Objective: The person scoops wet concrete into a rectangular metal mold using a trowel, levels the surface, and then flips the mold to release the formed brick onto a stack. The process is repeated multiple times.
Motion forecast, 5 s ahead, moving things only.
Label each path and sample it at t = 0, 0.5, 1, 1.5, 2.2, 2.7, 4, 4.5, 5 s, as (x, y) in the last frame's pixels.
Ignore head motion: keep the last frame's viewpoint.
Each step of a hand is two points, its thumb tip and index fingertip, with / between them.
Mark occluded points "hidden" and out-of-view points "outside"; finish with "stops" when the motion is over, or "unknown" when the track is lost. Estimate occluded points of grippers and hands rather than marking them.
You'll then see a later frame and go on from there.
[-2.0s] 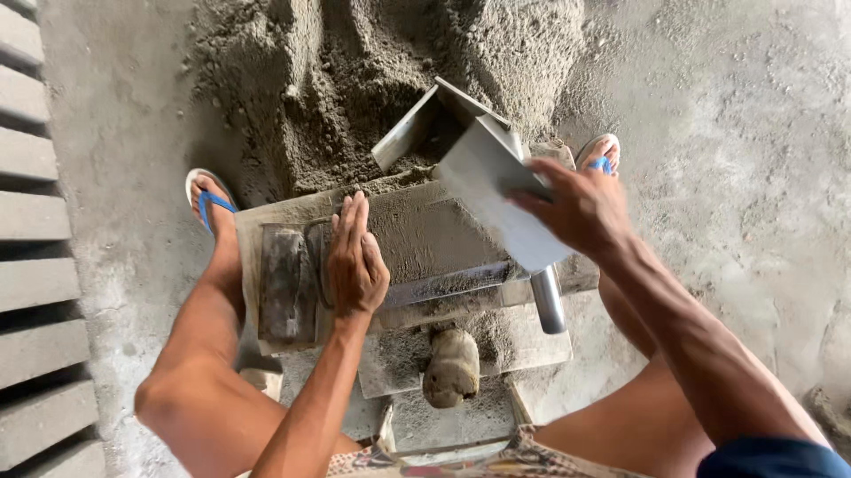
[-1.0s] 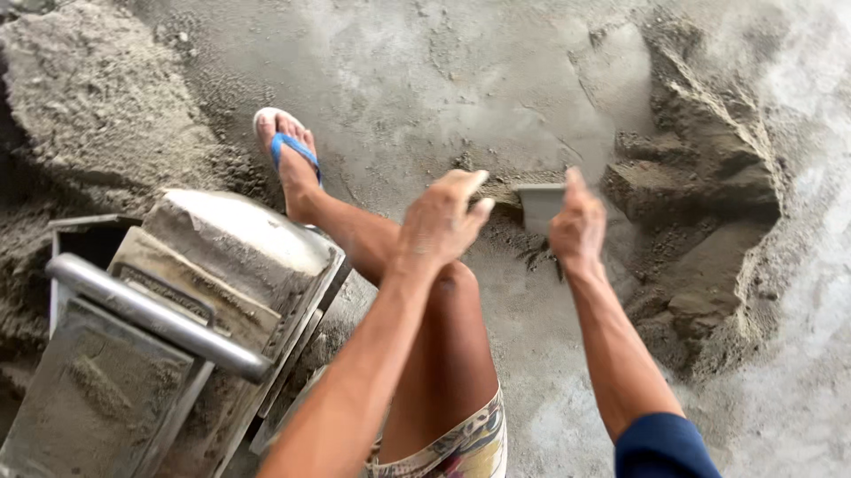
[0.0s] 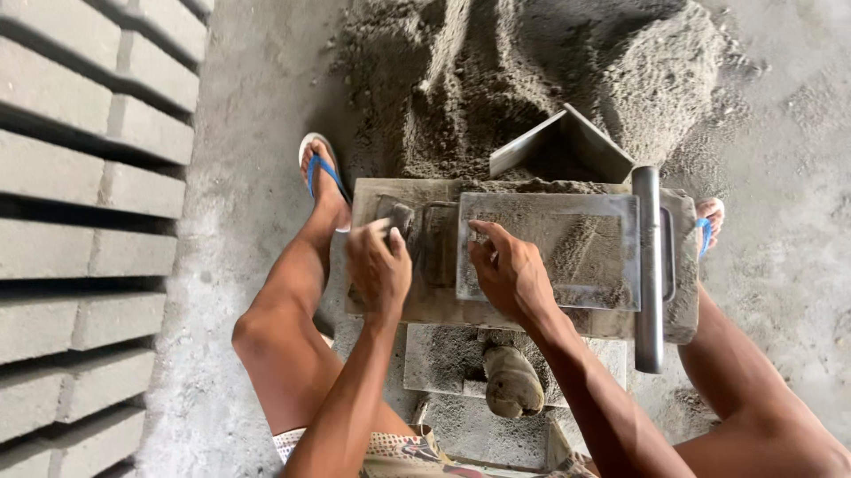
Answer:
steel pipe: (648, 270) (648, 270) (649, 269) (656, 268) (715, 239) (657, 249) (608, 305) (587, 297) (596, 317)
press lid with block handle: (392, 239) (376, 250) (548, 247) (544, 249) (548, 258) (533, 256) (544, 252) stops
left hand: (401, 238)/(391, 233) (409, 238)/(375, 240) (590, 278)/(565, 236) (594, 278)/(576, 239) (590, 299)/(574, 232) (529, 303)/(518, 225) stops
right hand: (478, 252)/(474, 233) (683, 292)/(683, 257) (686, 290)/(670, 293) (697, 288)/(689, 279) (684, 251)/(683, 237) (623, 242)/(614, 241) (589, 268)/(584, 302) (568, 268)/(564, 300) (572, 286)/(569, 316)

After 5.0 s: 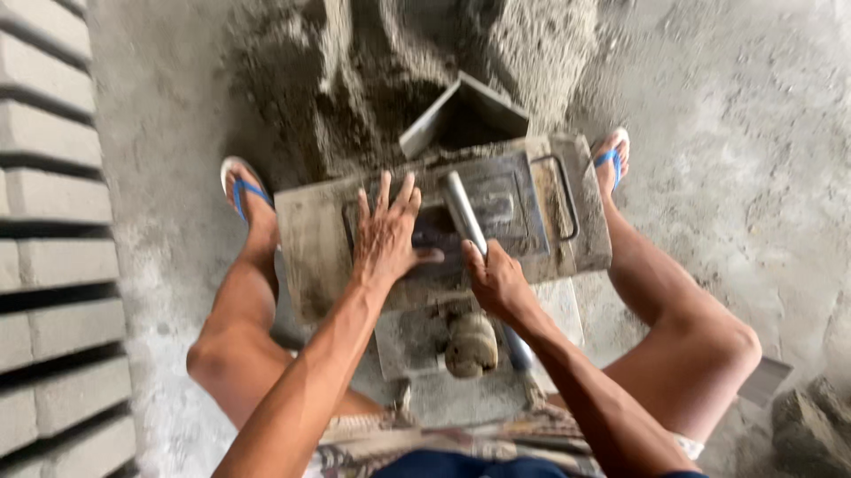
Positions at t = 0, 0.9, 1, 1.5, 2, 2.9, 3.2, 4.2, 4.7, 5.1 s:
steel pipe: (488, 270) (572, 207) (568, 196) stops
metal brick mold with handles: (459, 219) (455, 227) (459, 230) (465, 220) (467, 273) (479, 326) (476, 326) (474, 342) stops
press lid with block handle: (455, 219) (455, 225) (459, 231) (465, 221) (464, 277) (483, 387) (483, 387) (431, 283) (310, 238) (315, 266)
left hand: (443, 268)/(415, 199) (349, 201)/(357, 222) (348, 204)/(358, 223) (349, 242)/(371, 263) (397, 190)/(387, 209) (408, 327)/(412, 338) (403, 340)/(403, 355) (435, 314)/(408, 282) (333, 250)/(298, 250) (369, 314)/(392, 310)
right hand: (464, 248)/(474, 273) (580, 219)/(584, 187) (563, 188)/(572, 157) (514, 124)/(505, 132) (579, 282)/(569, 280) (567, 299)/(562, 316) (565, 323)/(569, 318) (467, 297)/(449, 244) (339, 230)/(312, 201) (565, 285)/(551, 276)

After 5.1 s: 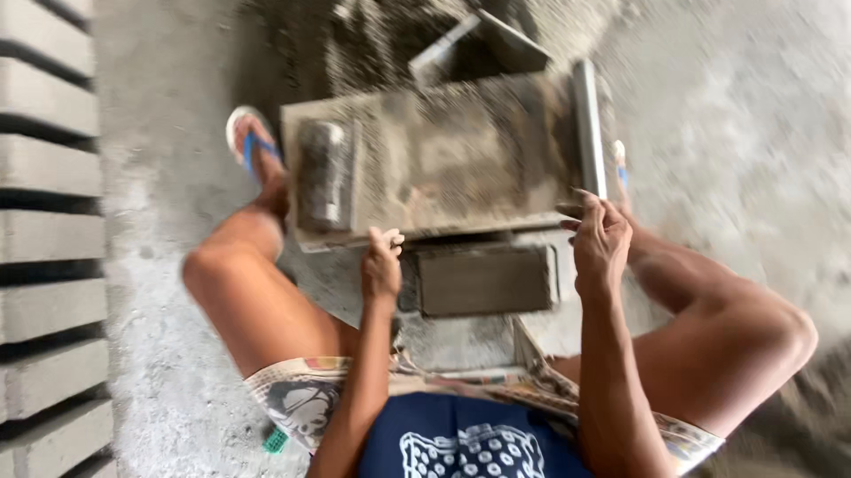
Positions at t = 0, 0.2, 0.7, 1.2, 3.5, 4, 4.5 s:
fresh concrete brick: (484, 280) (483, 286) (495, 238) hidden outside outside outside
left hand: (376, 236)/(399, 239) (405, 248)/(415, 259) (386, 183)/(421, 193) unknown
right hand: (588, 203)/(573, 197) (588, 263)/(550, 263) (567, 180)/(537, 198) unknown

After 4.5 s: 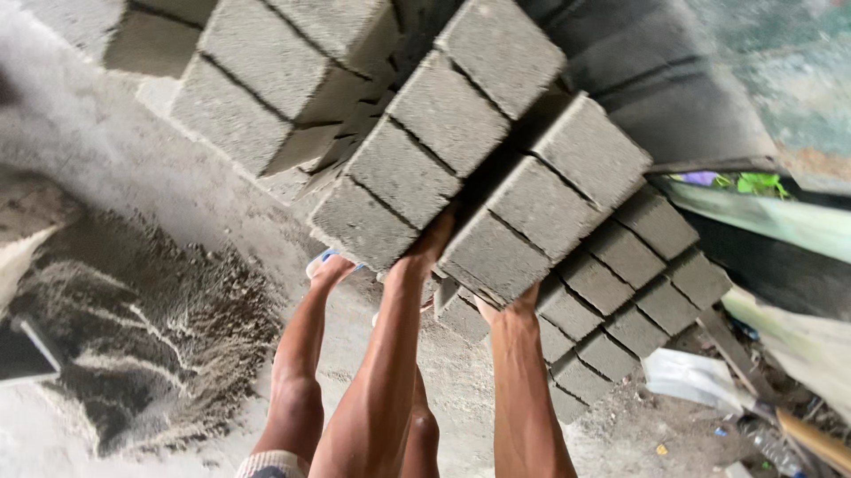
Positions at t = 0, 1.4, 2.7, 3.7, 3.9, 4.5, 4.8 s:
left hand: (428, 413)/(427, 359) outside outside outside outside outside outside
right hand: (471, 281)/(500, 254) outside outside outside outside outside outside

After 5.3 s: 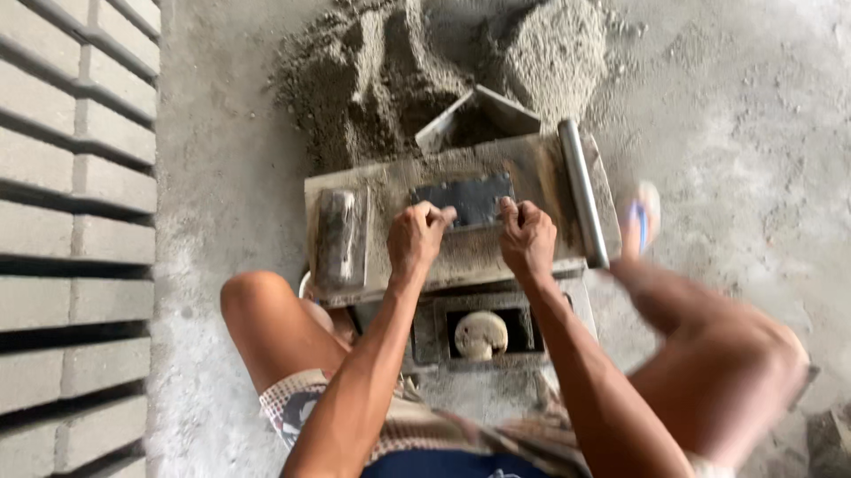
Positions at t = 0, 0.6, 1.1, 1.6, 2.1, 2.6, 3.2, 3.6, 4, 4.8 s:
metal scooping plate: (445, 119) (445, 119) (445, 119) (445, 119) (445, 119) (435, 60) (410, 98) (400, 136) (407, 112) (402, 73)
metal scooping plate: (508, 112) (508, 112) (508, 112) (508, 112) (508, 112) (530, 66) (487, 92) (487, 109) (489, 111) (517, 45)
metal brick mold with handles: (489, 332) (494, 333) (491, 332) (457, 215) (472, 205) stops
left hand: (453, 223)/(444, 234) (410, 333)/(401, 336) (403, 333)/(400, 346) (347, 207)/(355, 219) (398, 127)/(396, 132) (427, 69)/(429, 73) (405, 107)/(409, 115) (397, 148)/(393, 156) (408, 126)/(414, 142) (404, 110)/(405, 118)
right hand: (501, 214)/(505, 227) (555, 320)/(562, 310) (564, 326)/(573, 331) (558, 170)/(548, 186) (541, 96)/(541, 96) (545, 81)/(548, 83) (497, 91)/(502, 95) (491, 106)/(494, 125) (485, 118)/(485, 135) (528, 74)/(526, 93)

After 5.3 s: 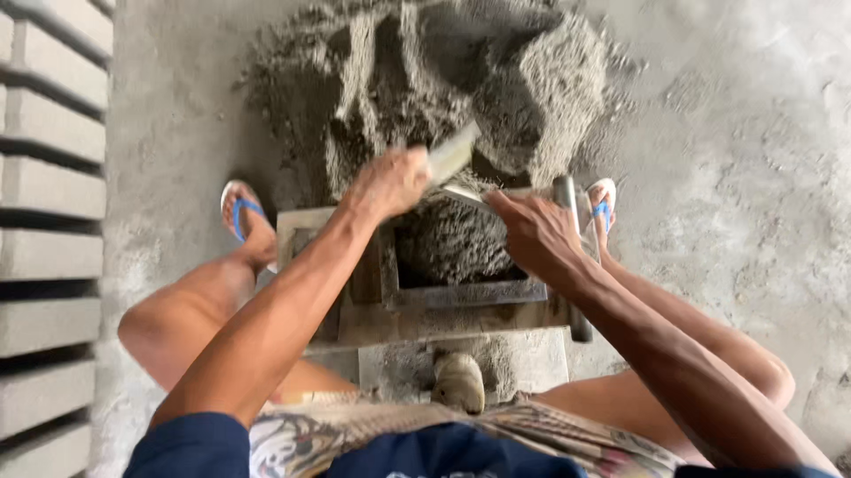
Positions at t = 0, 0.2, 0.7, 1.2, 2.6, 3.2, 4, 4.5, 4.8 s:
metal scooping plate: (445, 159) (458, 205) (380, 119) (370, 120) (463, 211) (391, 108) (366, 108) (377, 166) (412, 204)
metal scooping plate: (471, 197) (497, 274) (522, 164) (454, 177) (474, 335) (443, 161) (455, 170) (438, 187) (453, 224)
left hand: (428, 172)/(424, 172) (426, 219)/(448, 216) (383, 142)/(375, 139) (370, 134)/(366, 141) (419, 237)/(438, 220) (380, 132)/(381, 122) (353, 128)/(354, 121) (381, 215)/(369, 194) (407, 273)/(396, 247)
right hand: (515, 194)/(502, 216) (528, 277)/(524, 267) (526, 153)/(525, 152) (459, 163)/(456, 159) (525, 307)/(512, 304) (461, 159)/(459, 159) (464, 159)/(462, 162) (474, 188)/(449, 181) (509, 233)/(478, 231)

